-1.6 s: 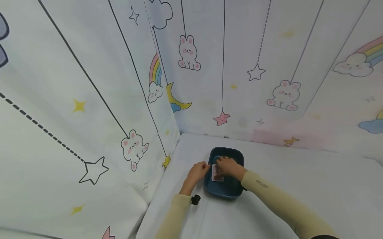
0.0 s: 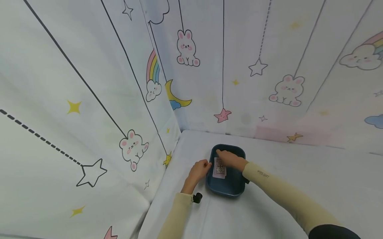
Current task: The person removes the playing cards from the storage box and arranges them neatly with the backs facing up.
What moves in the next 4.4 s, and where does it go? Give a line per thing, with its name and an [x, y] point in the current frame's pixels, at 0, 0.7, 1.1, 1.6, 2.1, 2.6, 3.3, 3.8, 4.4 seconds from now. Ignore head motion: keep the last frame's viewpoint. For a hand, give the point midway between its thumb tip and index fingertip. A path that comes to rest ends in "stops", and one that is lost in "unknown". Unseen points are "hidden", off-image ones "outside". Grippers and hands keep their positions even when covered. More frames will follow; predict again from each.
pink-backed playing card: [220, 167] [233, 166] [263, 171] [264, 181] stops
right hand: [220, 159] [235, 162] [263, 167] [265, 178] [265, 179] [265, 179] [237, 159] [223, 166] [220, 168]

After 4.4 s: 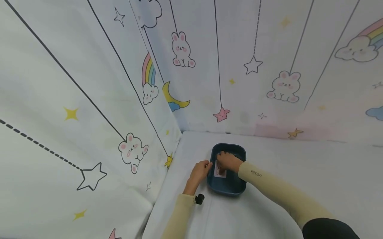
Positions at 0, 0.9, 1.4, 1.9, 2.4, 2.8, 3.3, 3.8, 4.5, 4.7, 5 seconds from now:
pink-backed playing card: [220, 170] [222, 167] [245, 165] [277, 176] [282, 183] stops
right hand: [220, 167] [223, 161] [247, 161] [278, 174] [282, 180] [282, 178] [282, 179] [257, 158] [219, 165] stops

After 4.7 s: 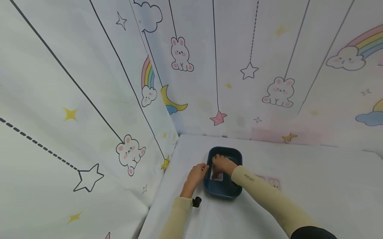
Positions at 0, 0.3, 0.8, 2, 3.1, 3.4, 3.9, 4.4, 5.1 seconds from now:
pink-backed playing card: [217, 173] [217, 173] [218, 172] [276, 176] [292, 187] stops
right hand: [214, 170] [214, 169] [215, 163] [278, 172] [295, 183] [290, 186] [292, 185] [257, 165] [218, 167]

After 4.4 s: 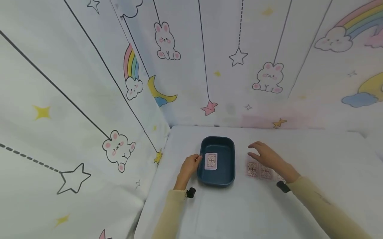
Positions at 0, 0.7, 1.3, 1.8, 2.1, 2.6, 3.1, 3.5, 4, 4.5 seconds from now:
pink-backed playing card: [211, 161] [211, 161] [211, 161] [212, 156] [234, 158] [293, 172] [299, 174] stops
right hand: [250, 152] [212, 157] [212, 155] [213, 153] [236, 154] [293, 168] [300, 172] [302, 173] [279, 155] [214, 150]

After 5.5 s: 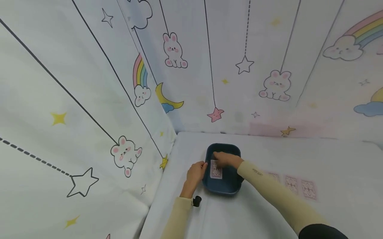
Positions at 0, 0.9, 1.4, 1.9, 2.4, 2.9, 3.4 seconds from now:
pink-backed playing card: [216, 169] [328, 190] stops
right hand: [216, 163] [330, 184] [328, 185] [301, 168] [225, 160] [215, 165] unknown

